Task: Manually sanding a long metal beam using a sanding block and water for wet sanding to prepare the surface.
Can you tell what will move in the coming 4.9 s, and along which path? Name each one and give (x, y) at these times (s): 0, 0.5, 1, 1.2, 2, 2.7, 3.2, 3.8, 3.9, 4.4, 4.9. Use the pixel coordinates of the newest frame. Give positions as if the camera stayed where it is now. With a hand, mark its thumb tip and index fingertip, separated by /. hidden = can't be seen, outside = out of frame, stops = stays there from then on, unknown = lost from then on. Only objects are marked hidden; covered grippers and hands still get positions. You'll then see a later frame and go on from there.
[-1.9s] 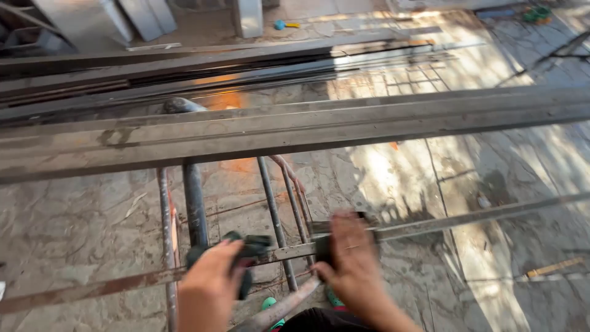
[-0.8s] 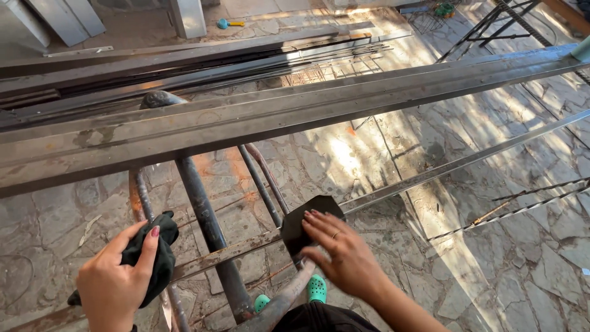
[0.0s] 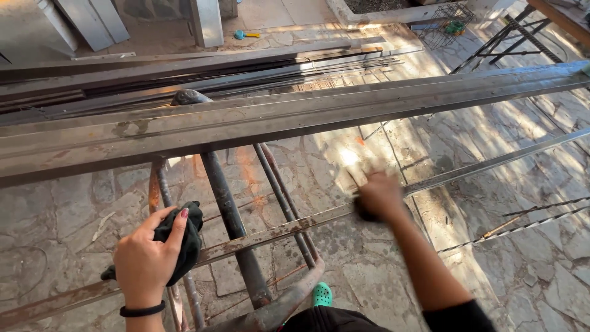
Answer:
dark sandpaper sheet: (376, 200) (404, 184) (381, 198) (399, 180) (378, 190) (282, 236) (324, 215) (317, 212) (278, 231) (298, 231) (317, 207)
dark green rag: (175, 243) (174, 237) (168, 238) (164, 237) (167, 234) (142, 256) (143, 255) (144, 251) stops
left hand: (182, 217)/(174, 213) (174, 216)/(165, 210) (165, 214)/(158, 213) (154, 210)/(151, 213) (161, 204)/(162, 212) (138, 236)/(137, 237) (143, 226)/(140, 238) (143, 224)/(140, 233) (143, 224)/(140, 235) (141, 225)/(138, 235) (138, 225)/(135, 235)
right hand: (344, 180)/(353, 189) (379, 171)/(386, 183) (351, 185)/(350, 180) (369, 167)/(376, 150) (345, 187)/(359, 166) (250, 210)/(281, 186) (292, 198)/(318, 185) (283, 195)/(305, 162) (238, 196)/(272, 171) (256, 203)/(286, 175) (268, 186)/(297, 162)

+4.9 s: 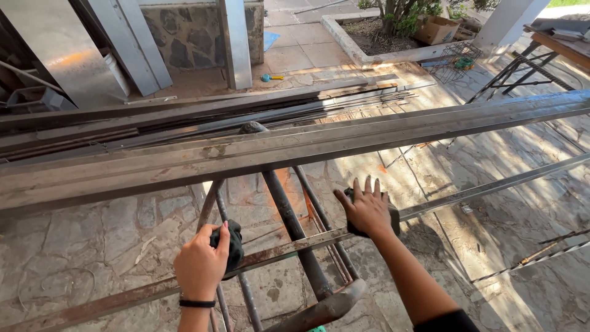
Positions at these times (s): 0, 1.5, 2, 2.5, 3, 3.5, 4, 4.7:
dark sandpaper sheet: (372, 215) (410, 209) (443, 201) (436, 201) (408, 216) (367, 220) (345, 232) (344, 237)
right hand: (332, 195)/(350, 179) (370, 189)/(393, 179) (411, 190)/(421, 181) (413, 197)/(414, 198) (368, 224)/(391, 200) (332, 227)/(350, 198) (312, 258)/(331, 211) (308, 260)/(326, 212)

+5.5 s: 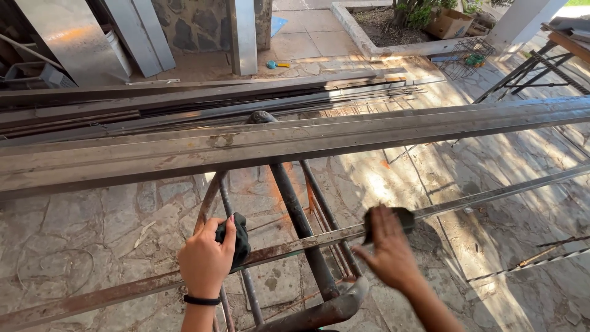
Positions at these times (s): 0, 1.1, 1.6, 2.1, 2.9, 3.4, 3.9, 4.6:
dark sandpaper sheet: (388, 224) (372, 224) (365, 228) (364, 235) (435, 212) (463, 203) (435, 208) (368, 228)
right hand: (351, 246)/(375, 207) (345, 252)/(364, 209) (336, 251)/(354, 209) (345, 268)/(361, 222) (410, 231)/(432, 202) (432, 215)/(454, 197) (398, 223)/(416, 200) (342, 264)/(366, 219)

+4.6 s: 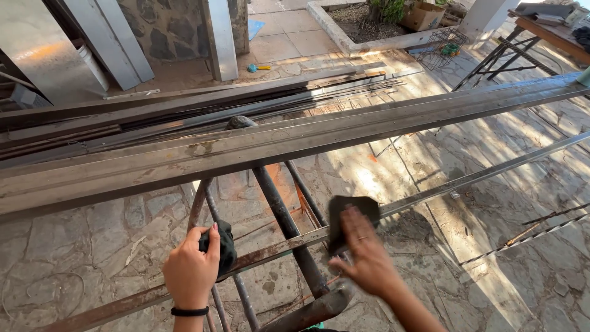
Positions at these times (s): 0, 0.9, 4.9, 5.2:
dark sandpaper sheet: (352, 220) (353, 218) (414, 198) (394, 208)
dark green rag: (218, 248) (223, 248) (172, 261) (191, 255)
left hand: (216, 230)/(209, 237) (219, 229)/(214, 236) (153, 222)/(154, 242) (175, 230)/(169, 245)
right hand: (330, 257)/(349, 212) (326, 232)/(347, 198) (390, 232)/(399, 188) (376, 245)/(382, 197)

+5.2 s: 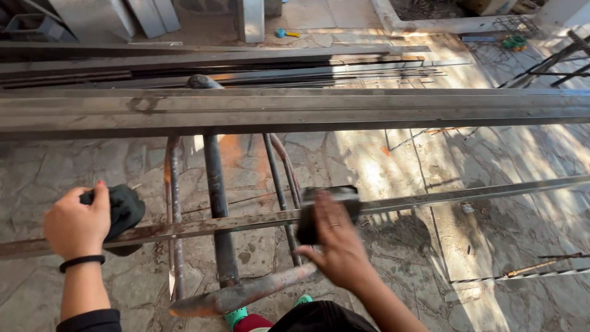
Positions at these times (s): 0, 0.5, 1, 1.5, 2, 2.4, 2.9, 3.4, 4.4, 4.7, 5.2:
dark sandpaper sheet: (328, 213) (239, 226) (314, 211) (338, 211) (295, 207) (260, 214) (257, 214) (280, 203) (259, 214) (245, 223) (284, 207)
dark green rag: (116, 212) (126, 210) (131, 210) (136, 214) stops
left hand: (100, 184)/(95, 198) (112, 184)/(110, 196) (119, 185)/(119, 197) (130, 193)/(125, 200) (135, 192)/(130, 200) (135, 192)/(131, 202) (132, 191)/(128, 198) stops
right hand: (293, 250)/(319, 197) (211, 282)/(224, 219) (274, 234)/(310, 196) (297, 221)/(340, 195) (255, 220)/(295, 186) (212, 237)/(261, 192) (211, 261)/(254, 209) (233, 223)/(278, 184) (210, 266)/(253, 206) (199, 264)/(242, 202) (240, 254)/(278, 203)

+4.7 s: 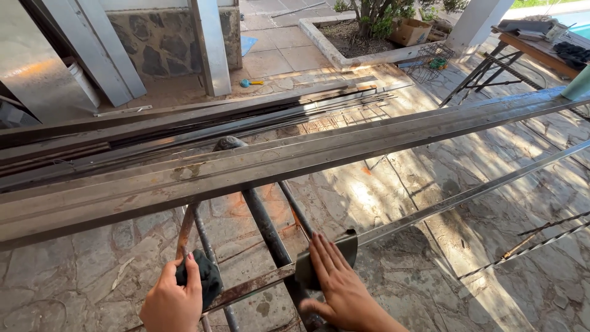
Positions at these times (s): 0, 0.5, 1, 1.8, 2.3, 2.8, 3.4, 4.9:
dark sandpaper sheet: (326, 259) (352, 237) (346, 240) (354, 247) (380, 227) (384, 223) (385, 227) (421, 219)
dark green rag: (199, 279) (198, 279) (196, 279) (193, 280) (190, 280) (186, 280) (184, 282) (253, 272)
left hand: (190, 258)/(185, 268) (188, 257)/(185, 270) (185, 258)/(182, 272) (182, 259)/(179, 274) (177, 259)/(174, 273) (172, 259)/(171, 274) (169, 260)/(167, 275) (242, 256)/(246, 268)
right hand: (303, 308)/(312, 242) (328, 290)/(341, 235) (320, 265)/(333, 222) (329, 285)/(339, 230) (357, 276)/(369, 226) (352, 252)/(370, 208) (363, 271)/(376, 223) (400, 263)/(410, 216)

